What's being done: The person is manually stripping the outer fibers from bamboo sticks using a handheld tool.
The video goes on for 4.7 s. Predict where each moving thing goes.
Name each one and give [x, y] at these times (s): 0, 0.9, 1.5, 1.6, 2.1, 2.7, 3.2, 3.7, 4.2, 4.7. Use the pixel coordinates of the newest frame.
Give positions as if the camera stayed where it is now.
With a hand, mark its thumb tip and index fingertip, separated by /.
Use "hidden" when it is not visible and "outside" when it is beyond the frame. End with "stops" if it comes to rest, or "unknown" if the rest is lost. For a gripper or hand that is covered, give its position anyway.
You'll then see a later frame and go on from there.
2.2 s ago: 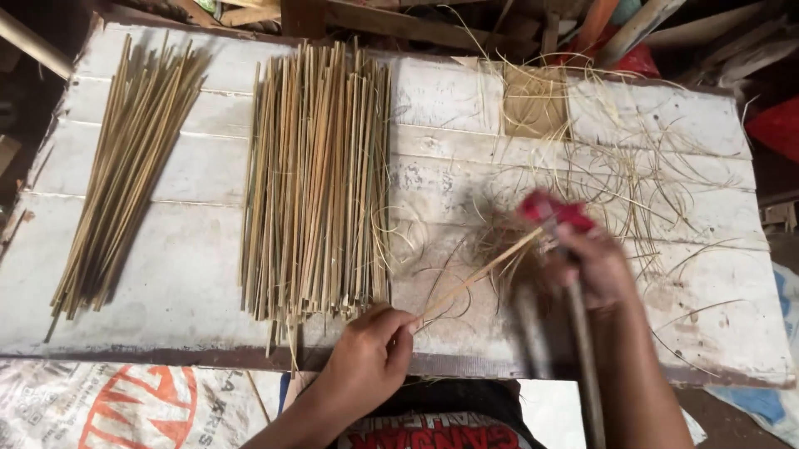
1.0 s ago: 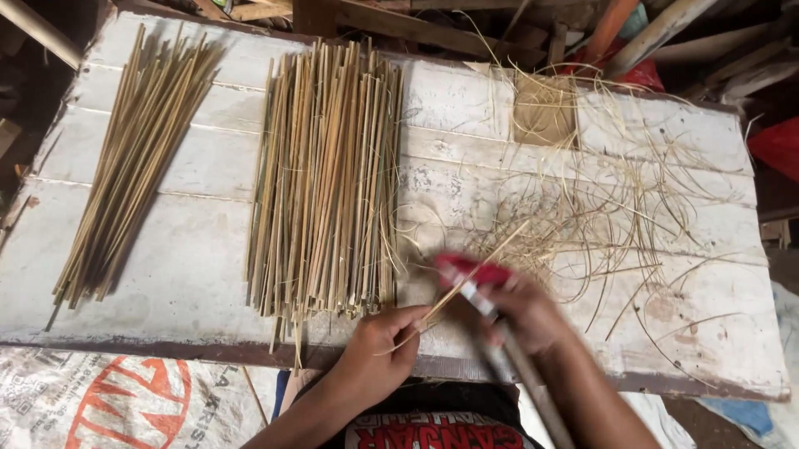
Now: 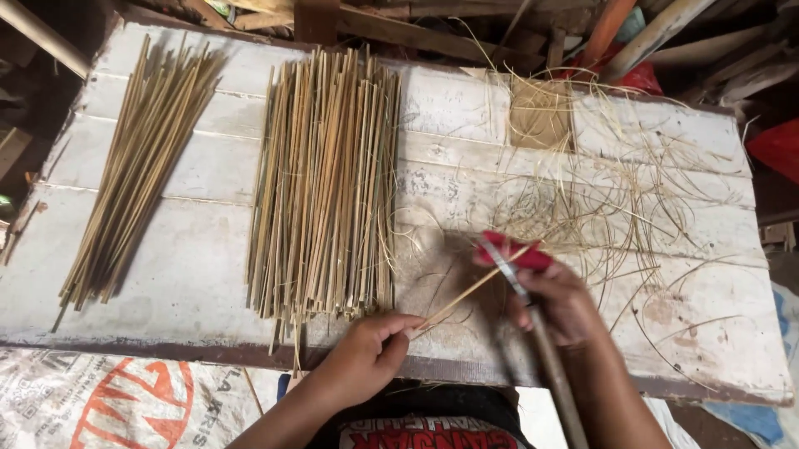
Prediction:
long-handled knife: [541, 339] [512, 351] [518, 350] [529, 344] [514, 360] [505, 352] [483, 359] [550, 347] [543, 354] [473, 365]
thin bamboo stick: [437, 317] [380, 330] [373, 334] [370, 336] [369, 339] [364, 333] [364, 322] [416, 254] [444, 254] [426, 290]
left hand: [408, 336]/[428, 320] [419, 308]/[420, 309] [417, 312]/[416, 321] [407, 312]/[410, 332] [395, 312]/[406, 331] [386, 316]/[399, 332] [400, 303]/[408, 313] [435, 248]/[431, 252] [445, 259]/[455, 253] [413, 310]/[425, 317]
right hand: [513, 281]/[491, 259] [487, 292]/[471, 250] [492, 291]/[475, 261] [505, 285]/[485, 247] [489, 300]/[475, 252] [480, 297]/[471, 279] [470, 303]/[467, 271] [546, 288]/[531, 256] [555, 265]/[514, 254] [439, 311]/[422, 291]

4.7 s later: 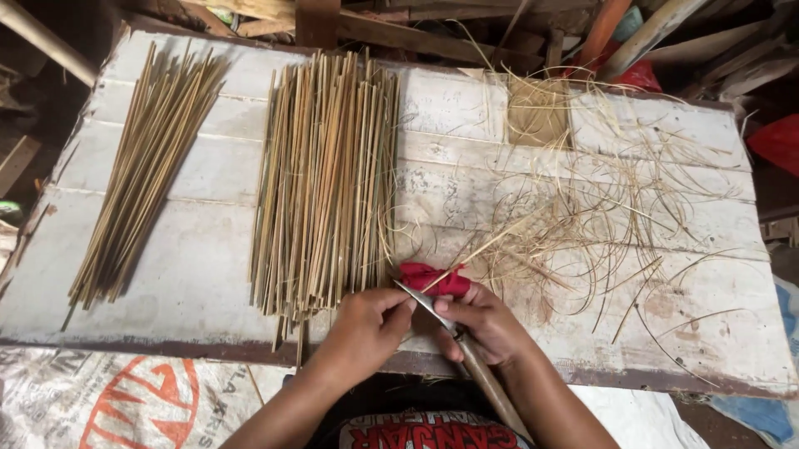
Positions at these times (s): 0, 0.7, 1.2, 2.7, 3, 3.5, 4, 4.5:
long-handled knife: [474, 362] [479, 360] [494, 363] [564, 321] [473, 356] [570, 310] [542, 321] [507, 333]
thin bamboo stick: [427, 288] [432, 290] [436, 296] [459, 279] [448, 274] [431, 282] [417, 287] [364, 330]
left hand: [414, 308]/[426, 315] [416, 308]/[428, 305] [408, 314]/[419, 310] [392, 326]/[401, 327] [404, 307]/[411, 305] [375, 318]/[384, 315] [358, 319]/[369, 316] [391, 318]/[405, 308]
right hand: [440, 308]/[423, 290] [442, 309]/[426, 298] [465, 269]/[464, 262] [535, 250]/[520, 239] [448, 294]/[445, 287] [549, 231]/[531, 216] [509, 255]/[505, 251] [476, 268]/[454, 237]

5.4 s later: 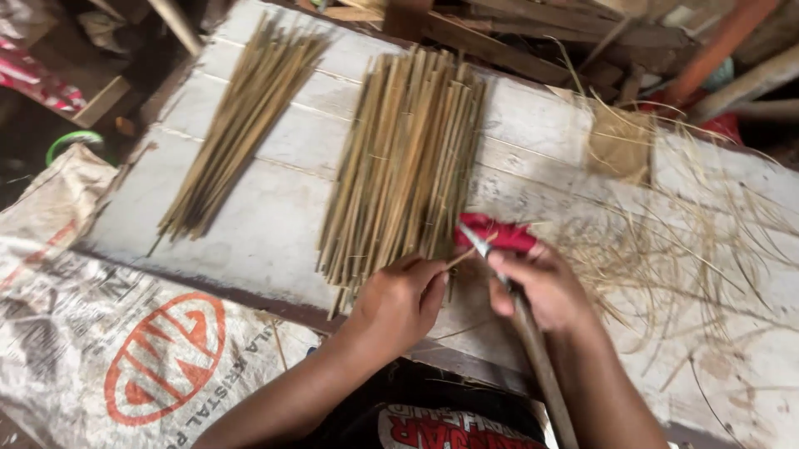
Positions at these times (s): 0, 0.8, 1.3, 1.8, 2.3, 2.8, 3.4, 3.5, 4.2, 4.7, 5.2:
long-handled knife: [527, 327] [484, 211] [579, 325] [584, 369] [542, 380] [667, 374] [642, 364] [536, 380] [585, 378] [549, 383] [528, 382]
thin bamboo stick: [399, 293] [259, 130] [275, 138] stops
thin bamboo stick: hidden hidden [339, 174] [424, 263] [541, 283] [539, 283] [529, 291] [525, 289] [538, 295] [522, 295] [514, 296]
left hand: [439, 278]/[442, 271] [253, 166]/[253, 168] [329, 181]/[329, 192] [438, 279]/[443, 267] [489, 310]/[498, 306] [461, 324]/[472, 324] [461, 321]/[478, 315] [473, 317]/[486, 311] [474, 328]/[487, 320] [474, 325]/[481, 332] [462, 336]/[489, 310]
right hand: [491, 252]/[482, 240] [442, 126]/[436, 119] [567, 268]/[549, 247] [592, 297]/[556, 258] [513, 312]/[499, 298] [670, 276]/[655, 247] [627, 289]/[614, 288] [530, 288]/[512, 279] [561, 308]/[540, 278] [521, 320]/[499, 296] [506, 322]/[500, 322]

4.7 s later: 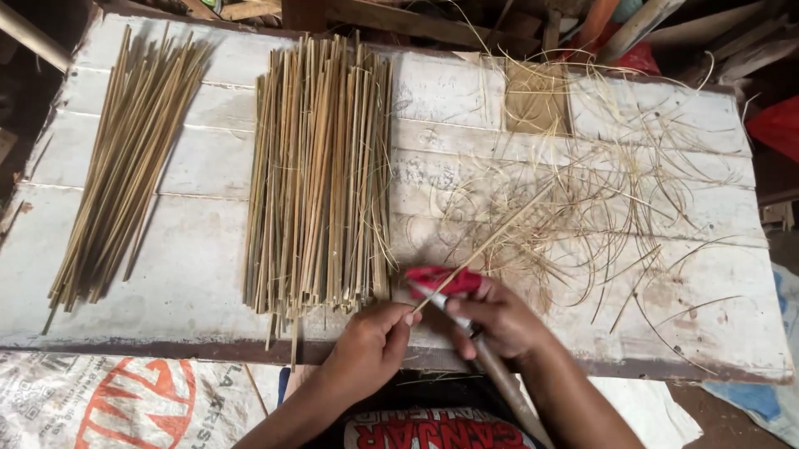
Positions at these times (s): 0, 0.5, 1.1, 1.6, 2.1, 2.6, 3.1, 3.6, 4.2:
long-handled knife: [487, 362] [482, 357] [503, 356] [493, 359] [483, 358] [497, 348] [522, 329] [534, 329] [553, 314]
thin bamboo stick: [452, 277] [448, 279] [448, 284] [446, 289] [445, 279] [439, 281] [429, 289] [448, 279] [447, 276]
left hand: [409, 318]/[418, 323] [404, 331]/[425, 298] [406, 337]/[427, 305] [404, 326]/[427, 315] [409, 319]/[425, 308] [401, 314]/[418, 304] [388, 313]/[405, 309] [388, 311]/[405, 308] [375, 320]/[397, 302]
right hand: [450, 305]/[427, 284] [452, 303]/[446, 304] [466, 293]/[449, 277] [456, 303]/[438, 290] [455, 293]/[435, 266] [460, 291]/[447, 284] [488, 264]/[473, 233] [502, 261]/[487, 243] [529, 248]/[511, 233]

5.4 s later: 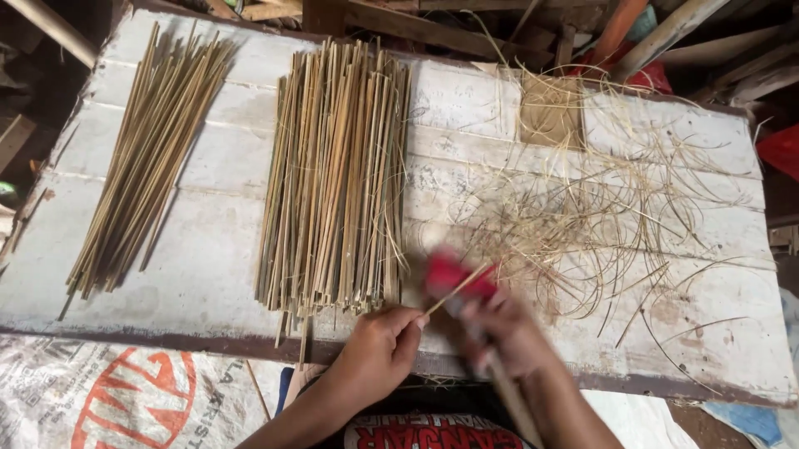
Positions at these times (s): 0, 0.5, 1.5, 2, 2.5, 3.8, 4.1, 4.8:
long-handled knife: [498, 368] [525, 363] [540, 347] [545, 352] [536, 348] [495, 364] [554, 323] [494, 367]
thin bamboo stick: [399, 332] [402, 345] [358, 234] [469, 285] [430, 301] [434, 310] [423, 302] [434, 316]
left hand: [421, 325]/[429, 331] [424, 336]/[437, 342] [351, 237]/[356, 228] [393, 316]/[393, 285] [412, 312]/[420, 309] [419, 328]/[435, 314] [413, 330]/[428, 315] [421, 333]/[429, 340]
right hand: [472, 301]/[454, 261] [510, 284]/[483, 270] [550, 270]/[501, 244] [531, 289]/[510, 266] [512, 276]/[488, 237] [465, 300]/[454, 303] [531, 251]/[512, 213] [460, 311]/[437, 291]

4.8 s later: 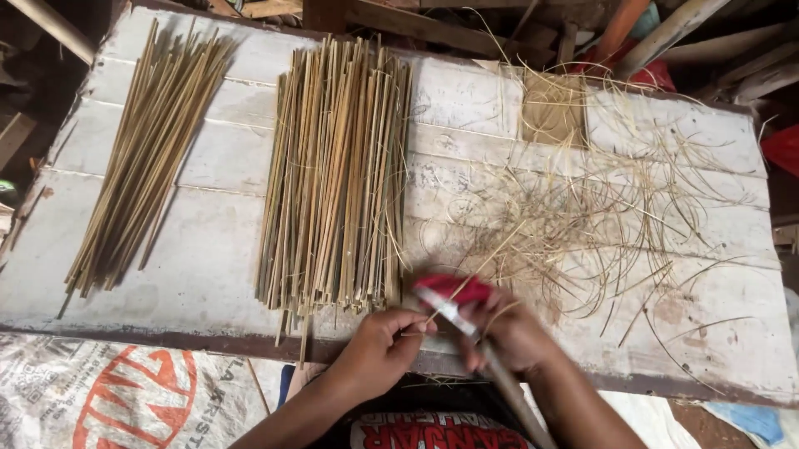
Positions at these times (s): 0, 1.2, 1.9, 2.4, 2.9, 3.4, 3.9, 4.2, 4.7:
long-handled knife: [494, 365] [523, 343] [498, 353] [544, 328] [539, 339] [475, 364] [505, 360] [568, 335] [556, 357]
thin bamboo stick: [434, 314] [384, 336] [368, 337] [354, 346] [354, 345] [354, 340] [351, 353] [361, 292] [428, 298]
left hand: [421, 332]/[429, 339] [413, 318]/[416, 321] [416, 306]/[417, 307] [403, 317]/[407, 325] [405, 313]/[408, 328] [399, 303]/[408, 328] [388, 324]/[401, 340] [394, 282]/[386, 298] [461, 270]/[455, 270]
right hand: [460, 309]/[438, 289] [494, 273]/[477, 247] [472, 293]/[454, 273] [514, 270]/[492, 244] [520, 278]/[493, 241] [451, 312]/[439, 292] [479, 298]/[458, 270] [560, 285]/[548, 226] [593, 265]/[511, 245]

